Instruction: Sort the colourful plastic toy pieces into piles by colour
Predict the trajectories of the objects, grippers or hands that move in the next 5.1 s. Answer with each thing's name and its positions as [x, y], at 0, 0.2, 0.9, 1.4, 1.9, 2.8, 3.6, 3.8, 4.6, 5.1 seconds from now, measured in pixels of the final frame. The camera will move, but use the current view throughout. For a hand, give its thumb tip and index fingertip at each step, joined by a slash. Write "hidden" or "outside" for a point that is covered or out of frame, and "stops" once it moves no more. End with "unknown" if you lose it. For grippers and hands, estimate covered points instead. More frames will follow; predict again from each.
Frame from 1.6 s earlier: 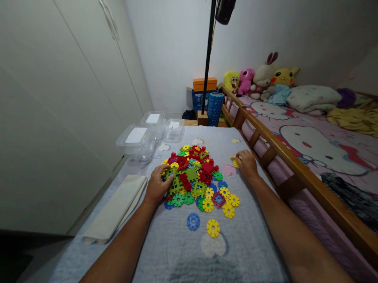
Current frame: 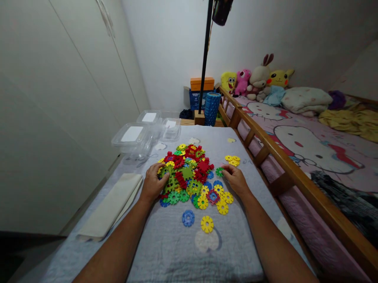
green snowflake disc: [220, 171] [220, 171] [241, 164] [240, 179] [239, 155] [243, 188] [245, 190] [245, 190] [244, 188] [244, 191]
right hand: [221, 170]/[220, 169] [221, 170]/[220, 170] [244, 162]/[244, 161] [240, 175]/[239, 175] [239, 154]/[242, 154] [244, 185]/[243, 186] [226, 163]/[224, 157] [229, 167]/[225, 161] [244, 191]/[240, 183] [201, 201]/[206, 181]

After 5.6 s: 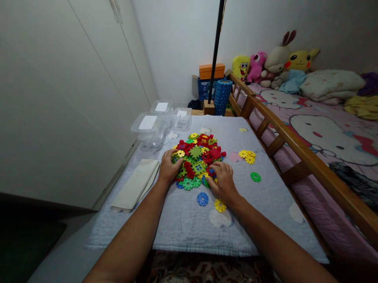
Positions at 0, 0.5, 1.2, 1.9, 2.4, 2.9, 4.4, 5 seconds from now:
yellow snowflake disc: hidden hidden [223, 172] [224, 172] [225, 172] [229, 170] [244, 154] hidden
yellow snowflake disc: hidden hidden hidden hidden hidden [220, 166] [221, 172] [239, 153]
red square frame piece: [216, 176] [212, 172] [214, 174] [214, 175] [208, 184] stops
right hand: [207, 177]/[208, 167] [209, 182]/[207, 185] [256, 174]/[256, 177] [213, 180]/[212, 172] [223, 170]/[220, 165] [231, 169]/[233, 170] [218, 174]/[221, 172] [241, 152]/[239, 151]

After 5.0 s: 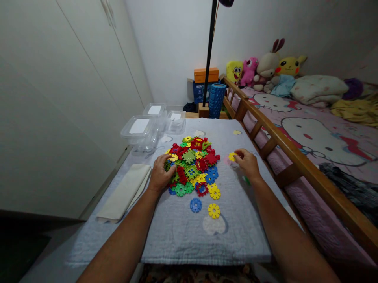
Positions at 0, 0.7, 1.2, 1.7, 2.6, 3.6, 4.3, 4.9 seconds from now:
green snowflake disc: [247, 181] [247, 181] [247, 181] [247, 181] [247, 181] [253, 182] [253, 182] [255, 192]
green snowflake disc: [249, 179] [249, 179] [249, 179] [249, 179] [249, 179] [249, 180] [249, 180] [250, 188]
blue snowflake disc: [214, 175] [214, 175] [211, 179] [221, 165] [235, 140] stops
right hand: [234, 156]/[232, 155] [237, 153]/[236, 150] [209, 183]/[207, 176] [224, 164]/[222, 161] [240, 140]/[240, 140] [249, 185]/[245, 179] [248, 184]/[247, 179] [247, 182]/[249, 185]

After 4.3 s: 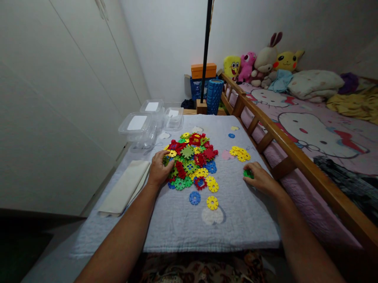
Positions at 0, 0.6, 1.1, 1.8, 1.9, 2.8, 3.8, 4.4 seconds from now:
green snowflake disc: [249, 175] [251, 184] [250, 180] hidden hidden [250, 180] stops
green snowflake disc: [246, 173] [247, 181] [247, 179] hidden hidden hidden [247, 178] [247, 178]
blue snowflake disc: [212, 169] [212, 169] [212, 169] [212, 169] [212, 169] [220, 164] [231, 135] [231, 135]
right hand: [245, 177]/[244, 172] [245, 175]/[246, 178] [245, 181]/[243, 177] [238, 171]/[237, 167] [228, 172]/[226, 170] [222, 162]/[220, 165] [239, 137]/[239, 136] [212, 169]/[209, 164]

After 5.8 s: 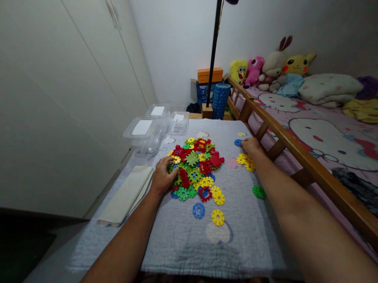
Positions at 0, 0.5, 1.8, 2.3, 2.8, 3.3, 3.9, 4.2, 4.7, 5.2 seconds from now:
pair of yellow snowflake discs: [218, 197] [218, 197] [242, 162] [243, 162] [243, 163] hidden hidden hidden hidden hidden
yellow snowflake disc: [209, 182] [209, 182] [209, 182] [209, 182] [220, 188] [242, 166] [250, 167] [246, 165] hidden hidden
yellow snowflake disc: hidden hidden [208, 181] [208, 181] [208, 181] [208, 181] [208, 181] [208, 181] [208, 182] [215, 177]

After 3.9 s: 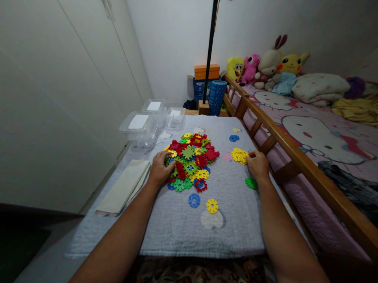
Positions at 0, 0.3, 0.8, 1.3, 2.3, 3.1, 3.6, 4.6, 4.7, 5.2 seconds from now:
yellow snowflake disc: [204, 174] [204, 174] [204, 174] [210, 170] [240, 156] hidden hidden hidden hidden hidden
yellow snowflake disc: [199, 175] [199, 175] [199, 175] [199, 175] [199, 175] [199, 176] [206, 170] [244, 157] [244, 157] [240, 155]
red square frame piece: [200, 186] [200, 186] [200, 186] [200, 186] [200, 186] [207, 188] stops
right hand: [248, 157]/[248, 157] [236, 158]/[235, 158] [205, 178]/[202, 171] [212, 174]/[209, 167] [239, 156]/[240, 151] [203, 180]/[197, 173] [210, 170]/[209, 172] [249, 155]/[249, 154] [249, 155]/[248, 155] [241, 158]/[240, 156]

